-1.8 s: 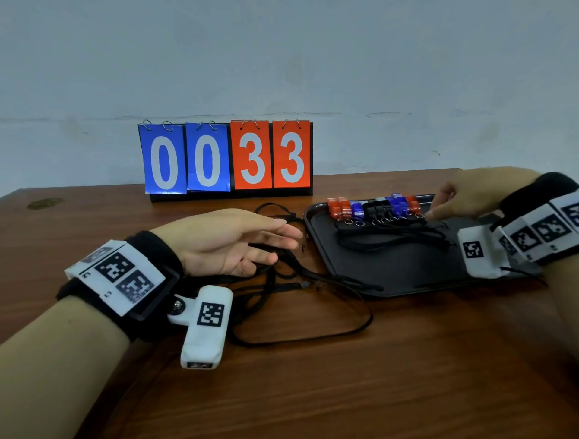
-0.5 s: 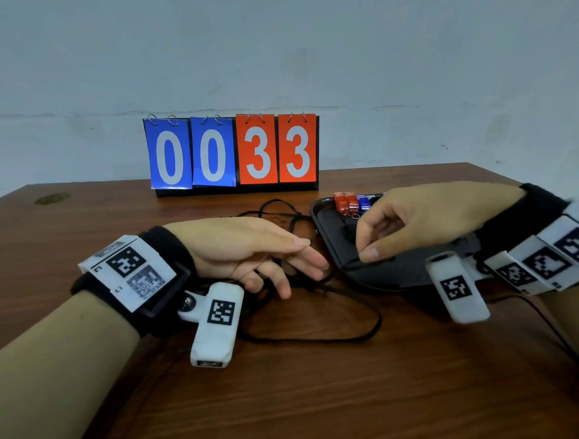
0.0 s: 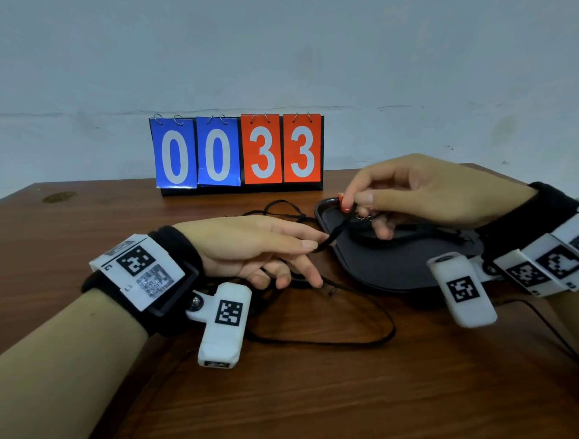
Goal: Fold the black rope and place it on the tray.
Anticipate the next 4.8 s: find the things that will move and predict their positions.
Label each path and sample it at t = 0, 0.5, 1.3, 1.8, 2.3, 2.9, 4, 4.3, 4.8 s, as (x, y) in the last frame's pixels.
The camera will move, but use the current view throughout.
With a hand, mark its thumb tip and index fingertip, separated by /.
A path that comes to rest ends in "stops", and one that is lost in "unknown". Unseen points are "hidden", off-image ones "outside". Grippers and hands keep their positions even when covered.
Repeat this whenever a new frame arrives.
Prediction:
black rope: (324, 244) (279, 217) (266, 180) (258, 209) (287, 246) (303, 244) (329, 196) (337, 181) (344, 188)
left hand: (315, 247)/(331, 241) (296, 197)/(307, 211) (228, 166)/(234, 162) (219, 177)/(220, 174) (288, 173)/(274, 193) (309, 198)/(305, 221) (296, 202)/(286, 205) (292, 201)/(294, 196) (291, 202)/(303, 201)
right hand: (359, 199)/(345, 208) (358, 213)/(325, 198) (352, 200)/(356, 228) (352, 195)/(348, 223) (342, 212)/(325, 199) (339, 250)/(296, 218) (379, 173)/(377, 185) (389, 140)/(386, 161) (399, 155)/(404, 171)

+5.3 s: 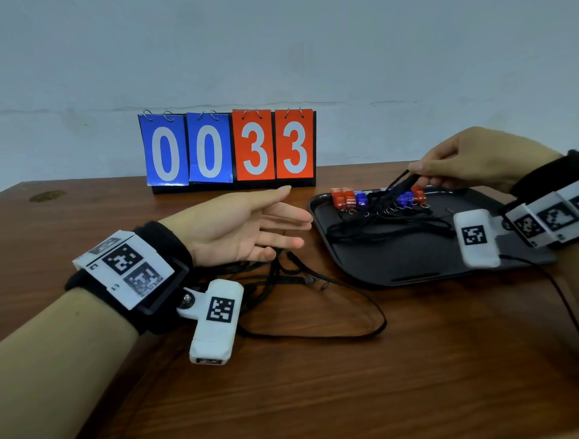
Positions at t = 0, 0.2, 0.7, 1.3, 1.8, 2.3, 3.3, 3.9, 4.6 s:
black rope: (378, 201) (385, 212) (389, 219) (389, 223) (389, 223) (389, 223) hidden hidden hidden
black rope: hidden hidden (266, 283) (266, 285) (266, 286) (279, 269) (297, 259) (295, 231) (290, 171)
left hand: (289, 189)/(310, 219) (291, 195)/(310, 219) (294, 219)/(306, 240) (305, 242)/(303, 274) (304, 245)/(302, 279) (303, 221)/(308, 252) (306, 217)/(324, 232) (303, 199)/(327, 214) (273, 167)/(256, 195)
right hand: (407, 164)/(414, 181) (418, 176)/(429, 192) (423, 193)/(441, 211) (408, 185)/(425, 204) (393, 179)/(403, 198) (375, 190)/(369, 206) (330, 229)/(331, 235) (333, 173)/(336, 190) (386, 128)/(382, 146)

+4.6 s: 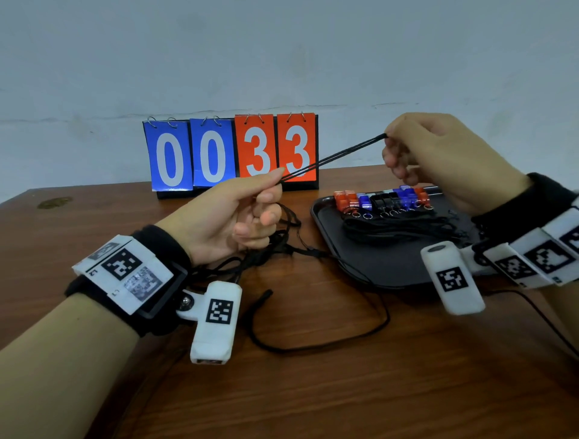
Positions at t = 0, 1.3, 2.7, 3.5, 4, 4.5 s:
black rope: (294, 175) (296, 172) (301, 169) (317, 186) (346, 189) (386, 221)
left hand: (277, 172)/(260, 199) (265, 165)/(220, 193) (257, 164)/(241, 191) (279, 189)/(269, 202) (294, 195)/(306, 201) (297, 209)/(311, 224)
right hand: (389, 131)/(385, 149) (342, 219)/(344, 236) (361, 163)/(361, 177) (378, 167)/(383, 177) (395, 155)/(402, 165) (420, 185)/(430, 195)

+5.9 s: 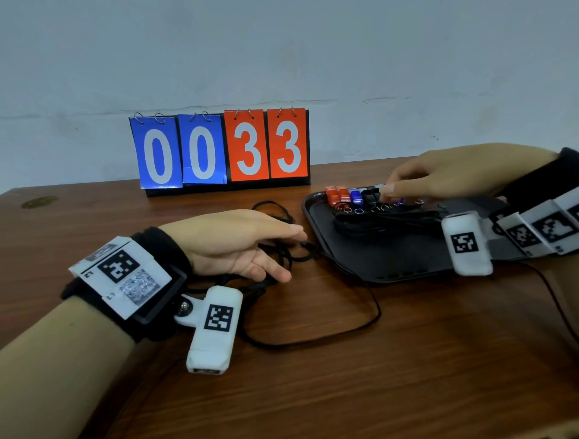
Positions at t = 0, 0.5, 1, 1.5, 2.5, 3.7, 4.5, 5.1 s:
black rope: (326, 338) (326, 338) (326, 338) (328, 337) (339, 297) (293, 187) (297, 179) (297, 185)
left hand: (305, 226)/(311, 234) (300, 253)/(316, 236) (310, 241)/(320, 245) (309, 230)/(329, 233) (306, 237)/(321, 230) (289, 198)/(298, 221) (282, 174)/(277, 204) (287, 181)/(311, 188)
right hand: (380, 187)/(382, 204) (352, 234)/(342, 252) (349, 251)/(322, 260) (348, 249)/(320, 251) (333, 225)/(331, 232) (388, 105)/(383, 124) (379, 116)/(375, 128) (331, 199)/(326, 205)

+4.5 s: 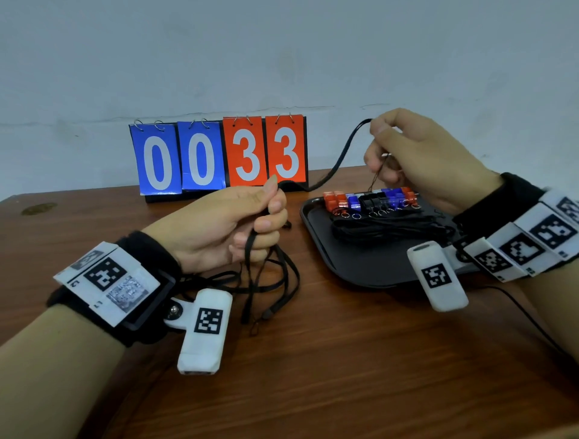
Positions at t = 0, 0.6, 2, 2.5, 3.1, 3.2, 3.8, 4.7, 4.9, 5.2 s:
black rope: (294, 186) (294, 193) (296, 196) (287, 188) (282, 182) (283, 181) (321, 173) (347, 207) (366, 210) (374, 215)
left hand: (279, 181)/(275, 211) (284, 189)/(308, 196) (261, 172)/(269, 173) (235, 160)/(247, 163) (223, 150)/(207, 180) (226, 151)/(213, 179) (262, 186)/(273, 183) (282, 204)/(297, 219) (285, 207)/(299, 219) (283, 217)/(296, 233)
right hand: (374, 124)/(370, 136) (327, 207)/(322, 212) (327, 209)/(326, 228) (334, 207)/(331, 223) (341, 197)/(332, 213) (342, 189)/(337, 210) (381, 139)/(377, 146) (379, 164)/(386, 187) (385, 165)/(392, 189) (401, 176)/(413, 199)

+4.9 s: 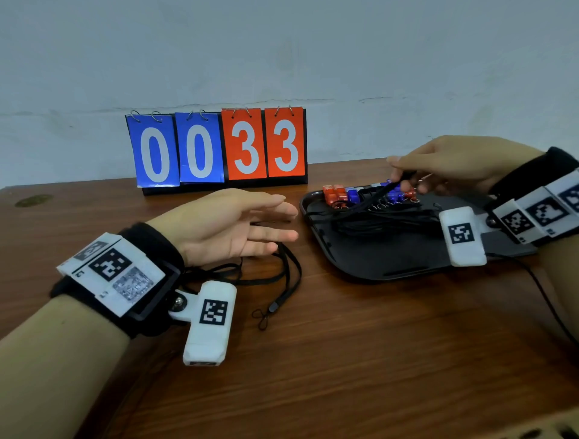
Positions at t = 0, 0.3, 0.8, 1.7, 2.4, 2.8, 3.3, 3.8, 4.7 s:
black rope: (366, 203) (373, 207) (375, 210) (382, 217) (382, 217) (382, 217) hidden hidden hidden
black rope: (267, 272) (267, 272) (267, 272) (267, 272) (275, 261) (284, 253) (306, 244) (320, 227) (278, 202)
left hand: (285, 198)/(299, 211) (283, 209)/(296, 225) (281, 233)/(288, 249) (288, 226)/(286, 235) (289, 217)/(292, 227) (281, 194)/(305, 196) (292, 190)/(318, 178) (298, 188)/(315, 211) (254, 168)/(264, 171)
right hand: (386, 158)/(392, 182) (401, 168)/(412, 192) (400, 177)/(412, 199) (388, 172)/(395, 193) (378, 164)/(375, 186) (349, 176)/(344, 198) (317, 202)/(300, 215) (309, 188)/(315, 213) (311, 194)/(293, 223)

